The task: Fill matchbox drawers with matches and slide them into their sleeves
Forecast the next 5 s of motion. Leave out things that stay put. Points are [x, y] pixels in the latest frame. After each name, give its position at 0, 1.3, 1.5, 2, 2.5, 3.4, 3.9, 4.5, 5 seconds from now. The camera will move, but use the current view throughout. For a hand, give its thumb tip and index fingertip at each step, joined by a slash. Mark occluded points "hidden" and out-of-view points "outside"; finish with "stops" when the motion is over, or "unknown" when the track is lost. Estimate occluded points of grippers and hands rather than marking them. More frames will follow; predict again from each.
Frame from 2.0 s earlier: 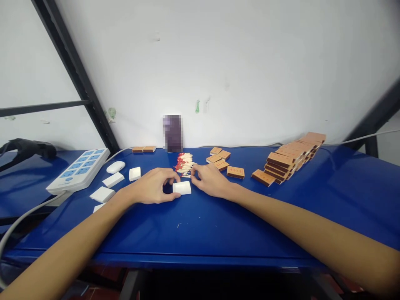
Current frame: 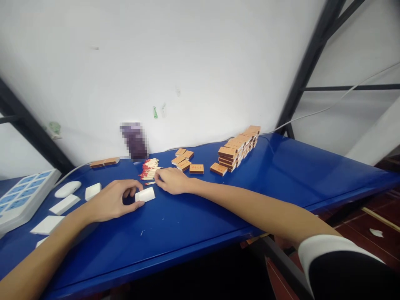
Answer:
white matchbox drawer: [145, 195] [144, 197] [144, 197] [147, 201] [150, 202] [149, 196] [148, 201] stops
red-tipped match: hidden [152, 187] [153, 189] [153, 191] [153, 190] [150, 187] [152, 185] [150, 187] [147, 197]
left hand: [144, 201]/[142, 194] [141, 206]/[139, 198] [142, 206]/[140, 200] [145, 210]/[143, 201] [148, 213]/[145, 202] [148, 206]/[140, 199] [145, 197]/[144, 193] [147, 190]/[145, 193] [138, 201]/[137, 203]
right hand: [157, 180]/[158, 182] [160, 185]/[160, 187] [159, 187]/[160, 188] [159, 189]/[161, 190] [158, 188]/[160, 188] [155, 184]/[156, 186] [158, 186]/[152, 184] [156, 184]/[156, 186] [158, 186]/[158, 187]

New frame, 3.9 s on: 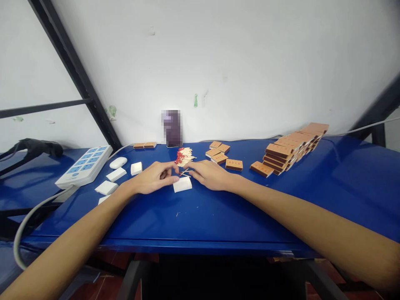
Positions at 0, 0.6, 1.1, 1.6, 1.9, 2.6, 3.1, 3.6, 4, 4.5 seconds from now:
red-tipped match: [185, 171] [183, 172] [182, 180] [181, 181] [181, 178] [184, 181] stops
left hand: [180, 180]/[178, 176] [181, 174]/[178, 177] [174, 182]/[172, 184] [176, 189]/[178, 177] [178, 187]/[173, 180] [174, 168]/[175, 168] [176, 171]/[174, 173] [179, 171]/[177, 173] stops

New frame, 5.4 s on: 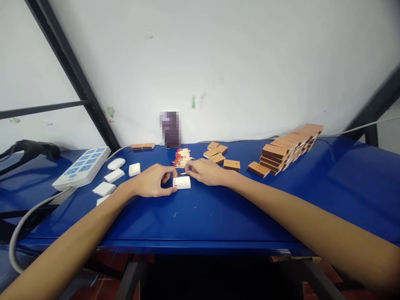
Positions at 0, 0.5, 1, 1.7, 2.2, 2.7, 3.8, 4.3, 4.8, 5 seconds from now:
left hand: [177, 190]/[175, 183] [177, 188]/[175, 180] [179, 184]/[176, 177] [178, 182]/[173, 176] [179, 188]/[177, 178] [171, 172]/[176, 167] [175, 172]/[173, 175] [175, 172]/[172, 175] [173, 169]/[171, 172] [175, 174]/[171, 181]

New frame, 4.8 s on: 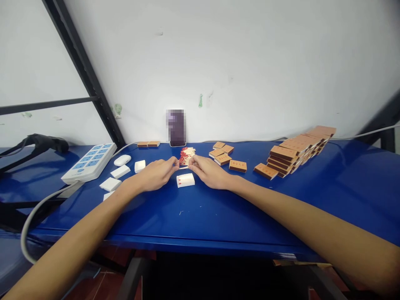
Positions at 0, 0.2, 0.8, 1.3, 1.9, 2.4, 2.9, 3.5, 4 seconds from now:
white matchbox drawer: [186, 180] [186, 180] [186, 180] [186, 180] [185, 180] [182, 166] [186, 172] [184, 175] [182, 170]
small bunch of red-tipped matches: hidden hidden [186, 165] [187, 164] [183, 179] hidden hidden hidden hidden
left hand: [178, 167]/[176, 170] [180, 172]/[176, 178] [183, 168]/[180, 168] [180, 168]/[177, 171] [186, 188]/[178, 179] [179, 172]/[176, 161] [182, 178]/[183, 166] [183, 181]/[186, 167] [180, 176]/[183, 171]

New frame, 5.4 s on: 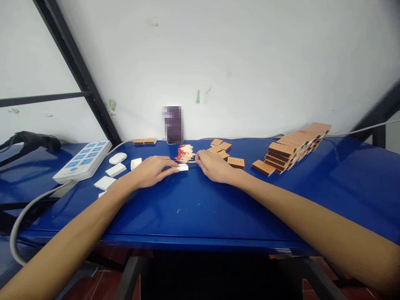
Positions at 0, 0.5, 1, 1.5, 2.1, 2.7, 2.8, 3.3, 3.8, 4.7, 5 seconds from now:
red-tipped match: [191, 162] [181, 165] hidden hidden hidden hidden hidden hidden hidden hidden hidden
red-tipped match: hidden hidden hidden hidden [184, 162] [185, 163] [184, 167] [180, 171] hidden hidden hidden
left hand: [179, 170]/[181, 169] [180, 175]/[182, 160] [180, 174]/[182, 166] [178, 172]/[184, 167] [181, 180]/[179, 170] [177, 178]/[176, 170] [177, 177]/[176, 168] [179, 177]/[181, 166] [178, 175]/[179, 165] [179, 178]/[181, 169] [179, 177]/[181, 169]
right hand: [199, 160]/[197, 163] [188, 164]/[188, 169] [190, 160]/[190, 163] [193, 163]/[191, 165] [191, 161]/[191, 165] [192, 161]/[193, 165] [191, 163]/[192, 168] [188, 168]/[188, 168] [190, 161]/[187, 160] [193, 163]/[187, 162] [194, 163]/[188, 163]

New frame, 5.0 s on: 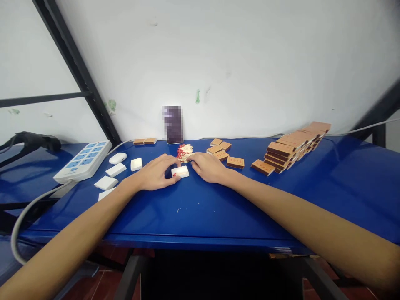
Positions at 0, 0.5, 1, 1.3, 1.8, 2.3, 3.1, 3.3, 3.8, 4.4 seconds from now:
left hand: [179, 177]/[181, 168] [179, 178]/[182, 169] [179, 178]/[183, 169] [181, 180]/[183, 171] [184, 182]/[177, 175] [183, 182]/[179, 173] [182, 186]/[181, 175] [181, 186]/[181, 176] [181, 185]/[179, 175] [181, 181]/[175, 173]
right hand: [194, 162]/[188, 162] [194, 163]/[190, 164] [193, 163]/[189, 163] [191, 164]/[191, 166] [188, 166]/[190, 170] [190, 162]/[186, 161] [187, 158]/[188, 159] [187, 159]/[189, 161] [188, 163]/[188, 166] [185, 162]/[187, 165]

